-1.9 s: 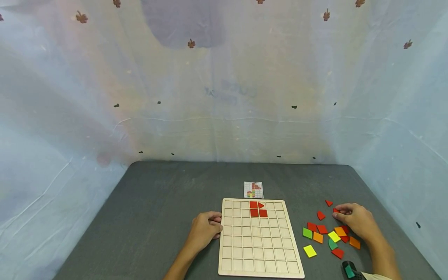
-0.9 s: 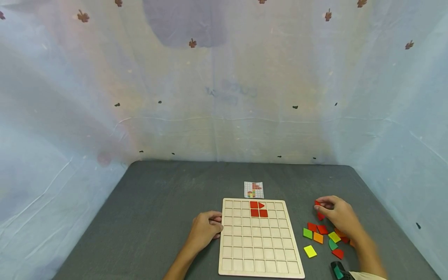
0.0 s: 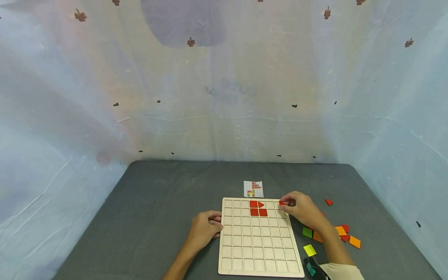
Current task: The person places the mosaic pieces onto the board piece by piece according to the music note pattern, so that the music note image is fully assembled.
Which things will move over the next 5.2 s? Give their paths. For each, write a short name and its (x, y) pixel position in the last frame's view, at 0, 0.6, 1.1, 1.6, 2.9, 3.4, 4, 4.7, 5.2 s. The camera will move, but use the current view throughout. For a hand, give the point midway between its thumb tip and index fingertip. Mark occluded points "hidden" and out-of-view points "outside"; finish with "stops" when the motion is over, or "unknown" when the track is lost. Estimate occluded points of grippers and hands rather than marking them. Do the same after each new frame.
small red triangle tile: (281, 203) (272, 209) (270, 212) stops
red square tile: (322, 229) (322, 229) (322, 229) (322, 229) (322, 229) (322, 229) (322, 229) (321, 225) (320, 219)
right hand: (278, 207) (269, 213) (270, 215) (269, 216) (297, 202) (314, 215) (320, 229) (319, 227) (318, 222)

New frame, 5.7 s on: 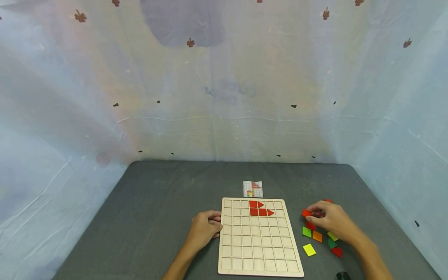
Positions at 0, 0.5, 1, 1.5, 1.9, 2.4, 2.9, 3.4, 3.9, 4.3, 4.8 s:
red square tile: (307, 214) (286, 210) (269, 210) (258, 216) (255, 220) stops
right hand: (304, 217) (283, 213) (266, 213) (255, 219) (253, 223) (253, 223) (255, 219) (274, 209) (297, 210) (310, 218) (311, 225)

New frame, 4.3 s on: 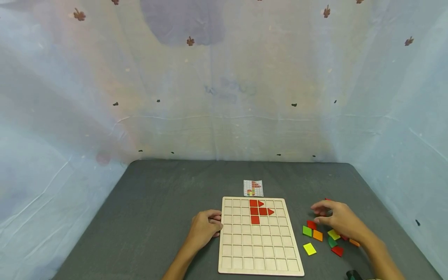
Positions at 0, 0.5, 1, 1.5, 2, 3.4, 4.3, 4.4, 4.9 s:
red square tile: (311, 225) (311, 225) (310, 223) (310, 222) (311, 221) (276, 212) (266, 220) stops
right hand: (310, 217) (312, 225) (311, 227) (308, 227) (309, 225) (274, 215) (264, 222) stops

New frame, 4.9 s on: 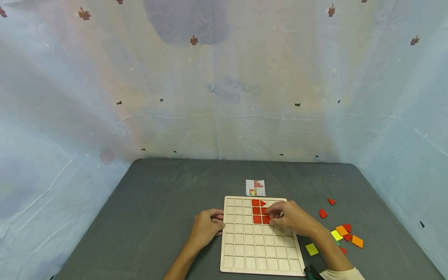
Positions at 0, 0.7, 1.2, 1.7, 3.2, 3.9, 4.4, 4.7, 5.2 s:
red square tile: (348, 237) (348, 237) (348, 237) (348, 237) (347, 233) (337, 222) (312, 216) (299, 215) (283, 215)
orange square tile: (342, 231) (342, 231) (342, 231) (342, 231) (342, 231) (333, 225) stops
right hand: (265, 220) (285, 214) (318, 218) (342, 229) (343, 237) (336, 225) (311, 220) (297, 219) (281, 220)

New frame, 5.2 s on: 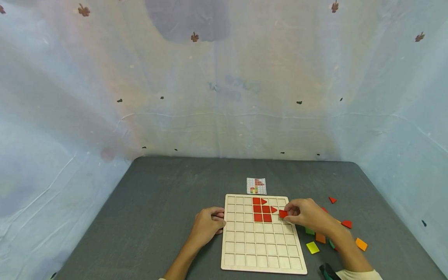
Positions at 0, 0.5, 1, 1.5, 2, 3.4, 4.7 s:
right hand: (282, 219) (277, 221) (276, 220) (274, 219) (280, 212) (329, 200) (329, 207)

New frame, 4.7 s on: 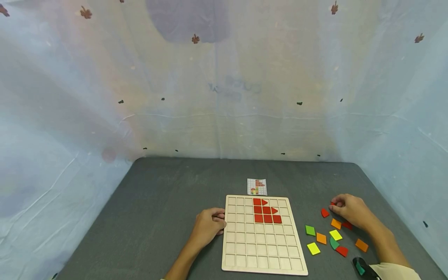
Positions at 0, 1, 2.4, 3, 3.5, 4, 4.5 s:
small red triangle tile: (333, 205) (310, 209) (285, 218) stops
right hand: (329, 207) (305, 213) (281, 222) (282, 223) (285, 218) (303, 215) (325, 218)

